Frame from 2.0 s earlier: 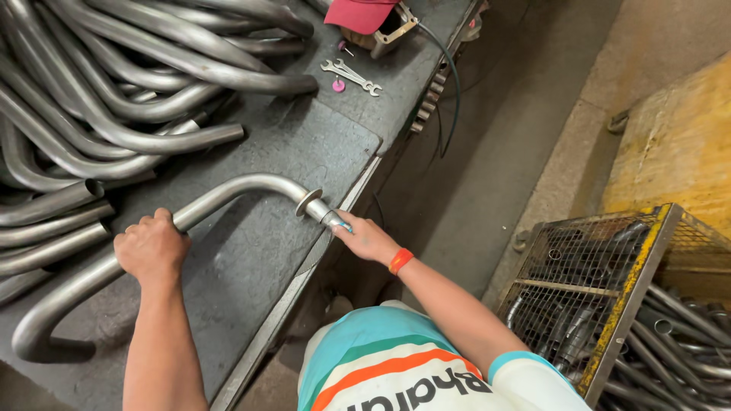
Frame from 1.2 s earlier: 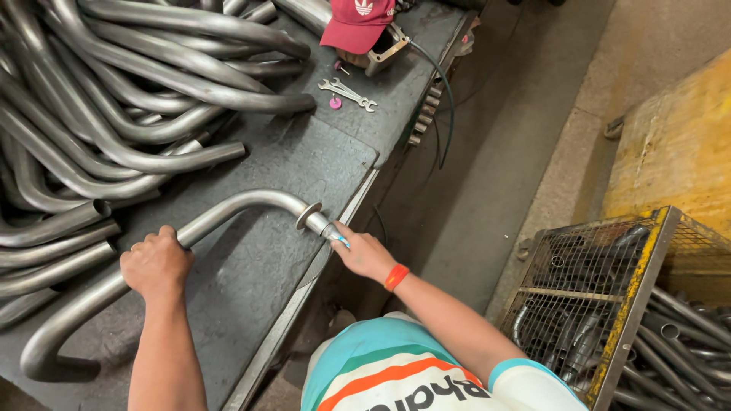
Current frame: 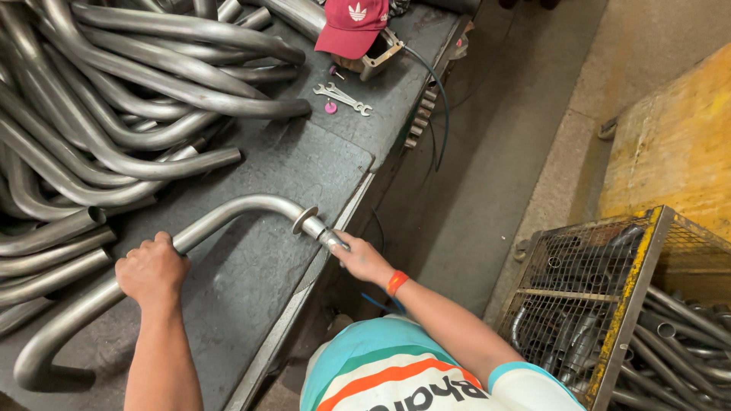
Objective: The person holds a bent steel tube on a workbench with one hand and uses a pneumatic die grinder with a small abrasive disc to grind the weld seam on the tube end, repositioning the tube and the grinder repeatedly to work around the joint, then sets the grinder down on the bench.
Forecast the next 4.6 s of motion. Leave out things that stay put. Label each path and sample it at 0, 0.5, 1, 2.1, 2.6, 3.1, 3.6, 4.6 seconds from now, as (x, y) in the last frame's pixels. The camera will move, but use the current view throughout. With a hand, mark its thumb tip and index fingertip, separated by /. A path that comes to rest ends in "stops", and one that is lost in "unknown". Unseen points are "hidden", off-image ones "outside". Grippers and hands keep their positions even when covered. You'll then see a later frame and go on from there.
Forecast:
bent steel tube with flange: (172, 245) (177, 245) (188, 247) (202, 250) (168, 265) (138, 279) stops
pneumatic die grinder with pink disc: (335, 242) (335, 241) (347, 245) (383, 247) (342, 264) (316, 273) (312, 268) (304, 262)
left hand: (174, 258)/(163, 251) (178, 257)/(168, 251) (186, 260)/(175, 257) (200, 261)/(187, 264) (164, 273)/(154, 273) (138, 279)/(137, 280) stops
right hand: (334, 247)/(332, 229) (335, 251)/(333, 223) (347, 255)/(348, 229) (383, 256)/(380, 231) (341, 269)/(341, 247) (312, 275)/(317, 256) (308, 271)/(313, 254) (299, 269)/(306, 247)

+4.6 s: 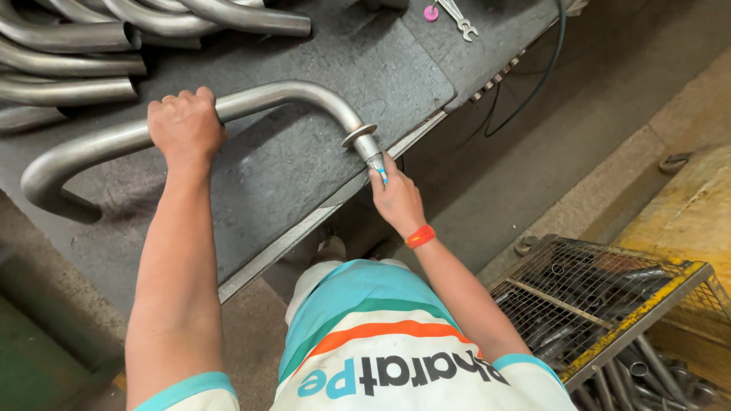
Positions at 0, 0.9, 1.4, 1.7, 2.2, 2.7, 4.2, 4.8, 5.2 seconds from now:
right hand: (374, 173)/(384, 154) (376, 177)/(388, 154) (378, 178)/(385, 159) (380, 177)/(385, 160) (379, 174)/(384, 156) (383, 174)/(392, 153) (386, 175)/(395, 152) stops

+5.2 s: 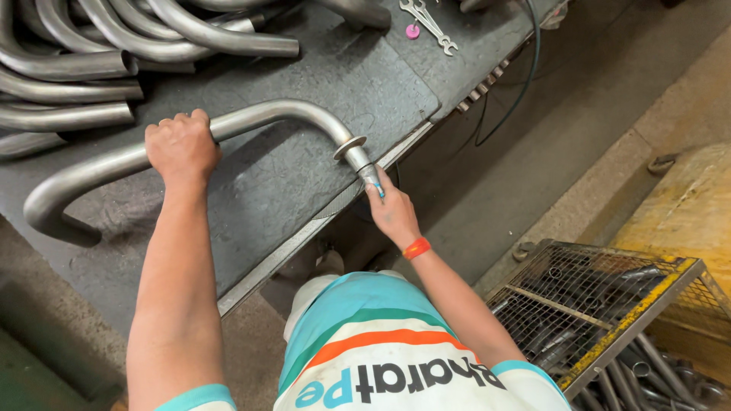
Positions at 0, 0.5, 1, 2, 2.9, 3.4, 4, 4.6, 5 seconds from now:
bent steel tube with flange: (196, 136) (199, 138) (214, 123) (208, 113) (224, 114) (235, 134) stops
pneumatic die grinder with pink disc: (373, 183) (377, 191) (454, 202) (410, 126) (435, 147) (455, 210) (443, 232) (436, 231) (442, 229)
left hand: (198, 138)/(197, 136) (203, 144)/(200, 135) (219, 137)/(207, 121) (205, 104)/(209, 106) (219, 126)/(208, 112) (228, 145)/(224, 134) (226, 148)/(222, 140) (224, 155)/(222, 145) (227, 154)/(223, 143)
right hand: (371, 186)/(377, 166) (380, 187)/(373, 178) (449, 214)/(449, 202) (392, 139)/(417, 118) (422, 158)/(443, 141) (450, 214)/(452, 203) (438, 241)/(449, 210) (431, 236)/(439, 206) (437, 235)/(443, 205)

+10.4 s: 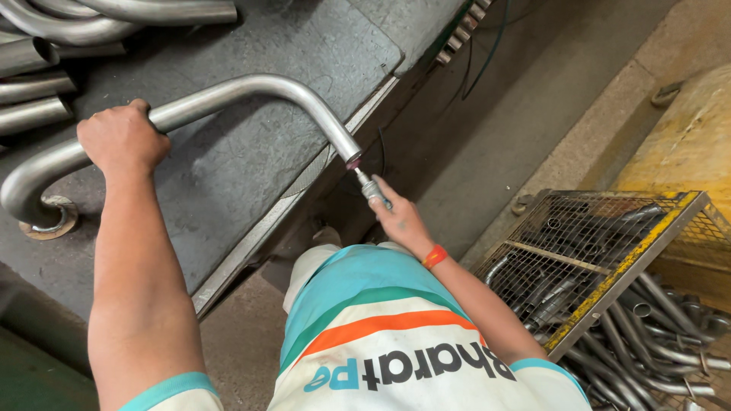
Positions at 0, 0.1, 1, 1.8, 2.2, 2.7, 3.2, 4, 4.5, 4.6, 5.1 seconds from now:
bent steel tube with flange: (155, 121) (155, 120) (155, 119) (154, 117) (153, 120) (153, 114) (125, 108) (247, 118) (675, 255) outside (729, 381)
pneumatic die grinder with pink disc: (376, 195) (368, 198) (372, 197) (381, 189) (374, 194) (395, 182) (343, 68) (266, 10) stops
left hand: (146, 137)/(144, 123) (146, 136)/(144, 123) (147, 135)/(142, 124) (146, 134)/(142, 121) (145, 136)/(143, 121) (146, 132)/(142, 118) (119, 118)/(108, 110) (227, 120)/(231, 98) (596, 218)/(638, 203) (562, 209)/(593, 194) (449, 218)/(454, 205)
right hand: (373, 199)/(376, 174) (368, 203)/(369, 174) (370, 205)/(371, 175) (379, 196)/(381, 167) (373, 197)/(373, 173) (392, 183)/(396, 158) (319, 66)/(336, 35) (388, 210)/(395, 202) (583, 391)/(598, 403) outside (630, 383)/outside

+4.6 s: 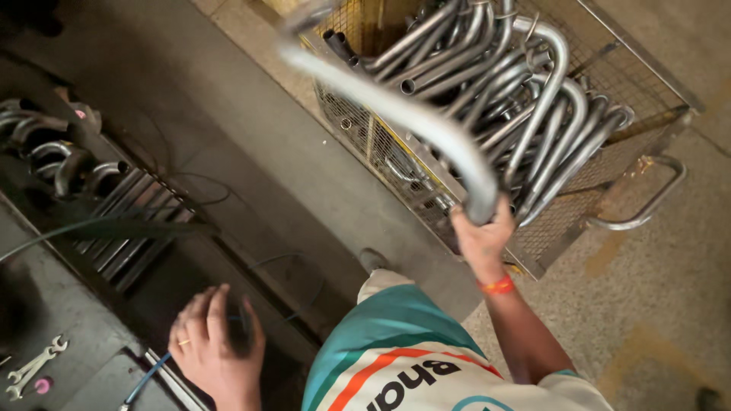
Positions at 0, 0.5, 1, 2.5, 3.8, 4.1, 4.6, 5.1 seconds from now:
bent steel tube with flange: (371, 98) (469, 40) hidden hidden hidden hidden hidden hidden
pneumatic die grinder with pink disc: outside outside outside (109, 355) (234, 278) (243, 282) (249, 317) (245, 327)
left hand: (240, 296)/(220, 286) (285, 321)/(274, 316) (294, 331)/(285, 331) outside outside outside outside outside
right hand: (458, 206)/(475, 194) (475, 117)/(499, 89) (294, 183)/(281, 163) (86, 388)/(47, 388) (188, 304)/(203, 309) (212, 323)/(206, 310) (226, 359)/(194, 350) (219, 370)/(186, 365)

